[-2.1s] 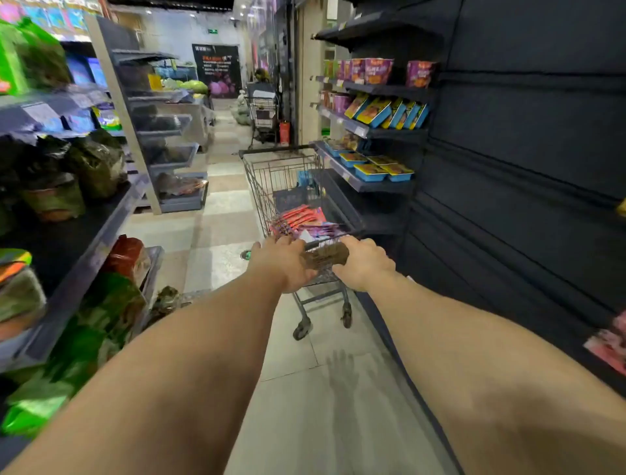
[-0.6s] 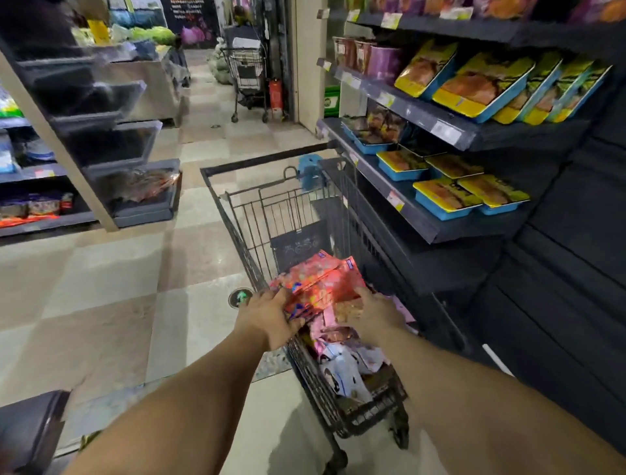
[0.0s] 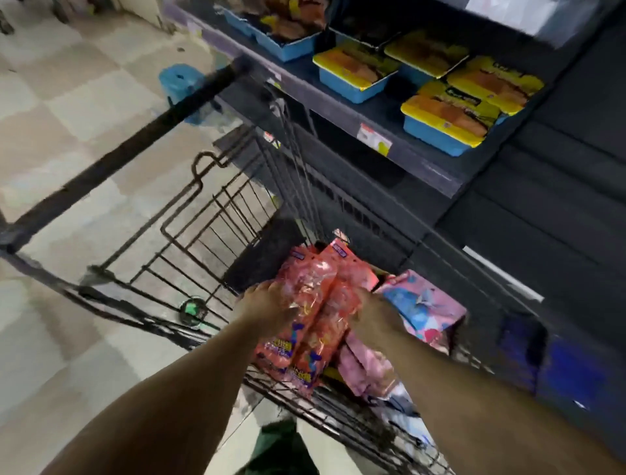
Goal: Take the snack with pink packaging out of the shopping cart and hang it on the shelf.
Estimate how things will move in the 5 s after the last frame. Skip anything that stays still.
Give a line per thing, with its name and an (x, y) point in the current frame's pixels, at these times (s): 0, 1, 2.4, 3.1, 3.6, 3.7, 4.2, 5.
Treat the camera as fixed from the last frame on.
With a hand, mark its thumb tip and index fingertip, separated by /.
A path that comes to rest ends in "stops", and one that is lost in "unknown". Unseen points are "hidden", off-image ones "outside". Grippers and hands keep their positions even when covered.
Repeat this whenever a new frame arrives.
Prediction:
coral-pink snack bag: (295, 306) (295, 293) hidden hidden hidden hidden hidden hidden
coral-pink snack bag: (331, 311) (331, 311) outside outside outside outside outside outside
left hand: (300, 306)/(284, 287) (302, 266)/(287, 266) unknown
right hand: (343, 314)/(353, 287) (321, 289)/(323, 290) unknown

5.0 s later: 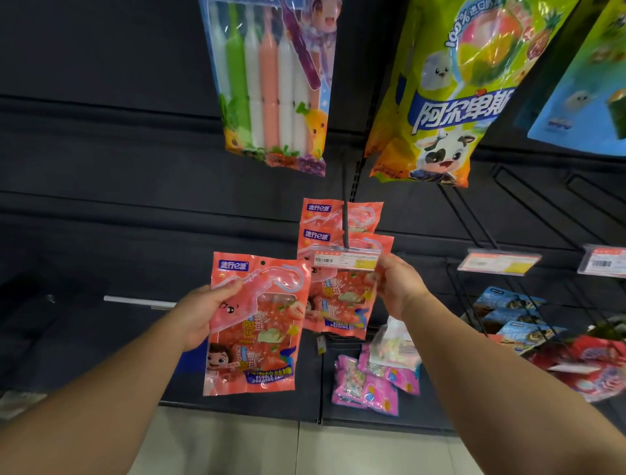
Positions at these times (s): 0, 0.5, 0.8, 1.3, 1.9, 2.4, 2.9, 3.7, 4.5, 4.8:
coral-pink snack bag: (341, 282) (367, 238) (367, 238) (367, 238) hidden hidden hidden hidden hidden hidden
coral-pink snack bag: (255, 323) (320, 304) (330, 297) (333, 294) (344, 257) stops
left hand: (245, 285)/(250, 286) (313, 269)/(315, 272) (316, 252)/(317, 263) (321, 251)/(318, 260) (219, 307)/(201, 284) outside outside outside outside outside
right hand: (368, 253)/(360, 258) (366, 273)/(358, 269) (374, 260)/(366, 264) (373, 254)/(368, 259) (250, 320)/(259, 293) outside outside outside outside outside

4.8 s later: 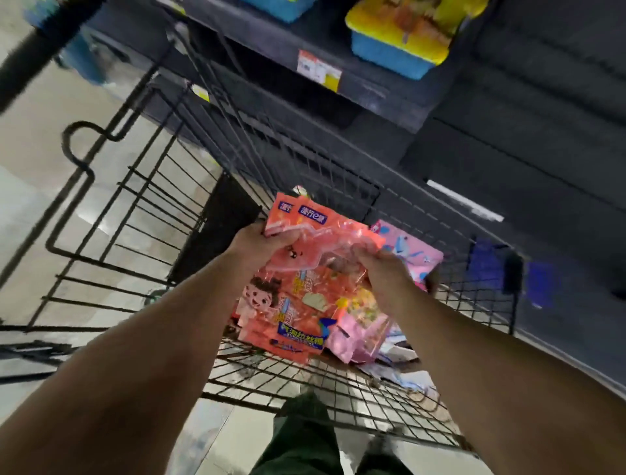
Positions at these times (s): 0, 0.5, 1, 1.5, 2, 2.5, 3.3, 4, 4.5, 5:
coral-pink snack bag: (305, 276) outside hidden hidden outside outside hidden hidden hidden hidden
coral-pink snack bag: (282, 217) (599, 236) outside outside outside outside outside outside outside outside
left hand: (306, 234)/(288, 239) outside unknown
right hand: (349, 244)/(350, 256) outside unknown

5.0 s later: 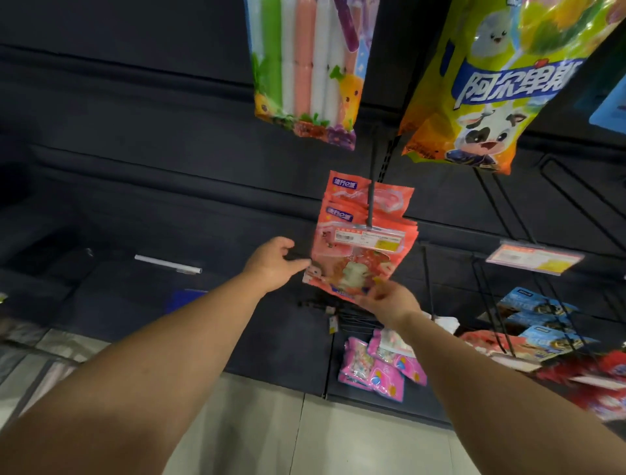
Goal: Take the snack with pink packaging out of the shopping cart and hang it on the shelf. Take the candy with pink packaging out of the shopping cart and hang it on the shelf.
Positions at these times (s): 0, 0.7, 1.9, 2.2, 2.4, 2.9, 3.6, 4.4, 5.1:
coral-pink snack bag: (358, 257) hidden hidden hidden hidden hidden hidden hidden (357, 231)
left hand: (310, 260)/(293, 243) outside outside outside outside outside outside outside outside
right hand: (356, 298)/(365, 299) outside outside outside outside outside outside outside outside

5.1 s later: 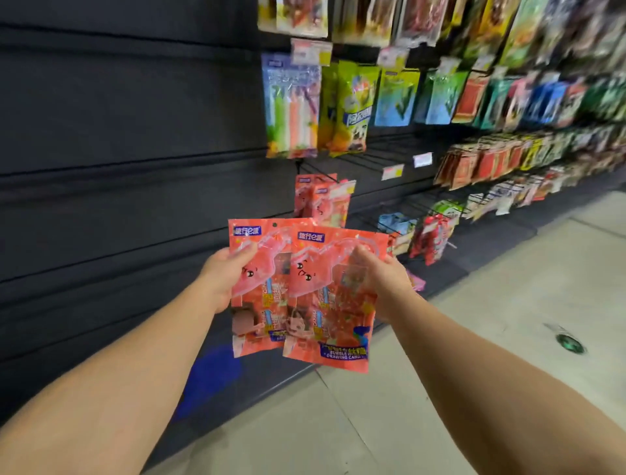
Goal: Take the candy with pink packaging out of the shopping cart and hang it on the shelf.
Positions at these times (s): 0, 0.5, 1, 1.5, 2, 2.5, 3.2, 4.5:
coral-pink snack bag: (335, 297) (353, 236) (357, 226) (364, 202) (364, 199) (358, 202) (354, 171) (354, 171)
coral-pink snack bag: (262, 286) (290, 238) (295, 237) (307, 244) (311, 240) (312, 246) (342, 228) (341, 212)
left hand: (259, 245)/(260, 249) (283, 206)/(282, 210) (285, 213)/(283, 218) (293, 222)/(291, 229) (297, 219)/(294, 227) (299, 226)/(296, 233) (335, 210)/(326, 218) (319, 192)/(318, 193)
right hand: (354, 247)/(350, 258) (362, 214)/(359, 224) (354, 216)/(350, 225) (353, 197)/(347, 204) (350, 189)/(345, 196) (344, 194)/(340, 199) (351, 203)/(350, 203) (351, 186)/(350, 188)

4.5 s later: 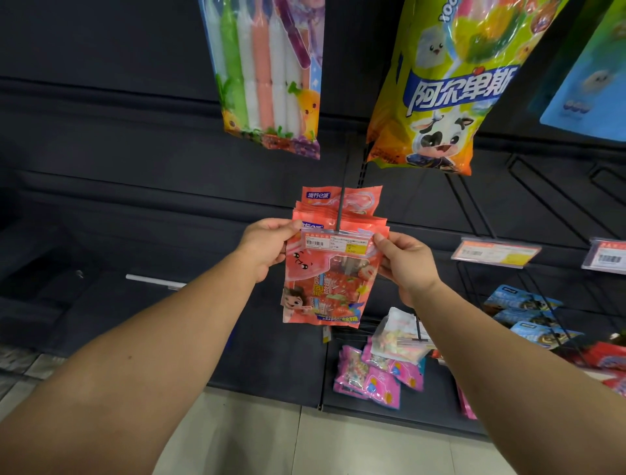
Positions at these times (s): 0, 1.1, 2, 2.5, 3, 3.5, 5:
left hand: (300, 222)/(301, 224) (276, 271)/(263, 254) outside outside outside outside outside
right hand: (375, 237)/(369, 240) (323, 314)/(331, 318) outside outside outside outside outside

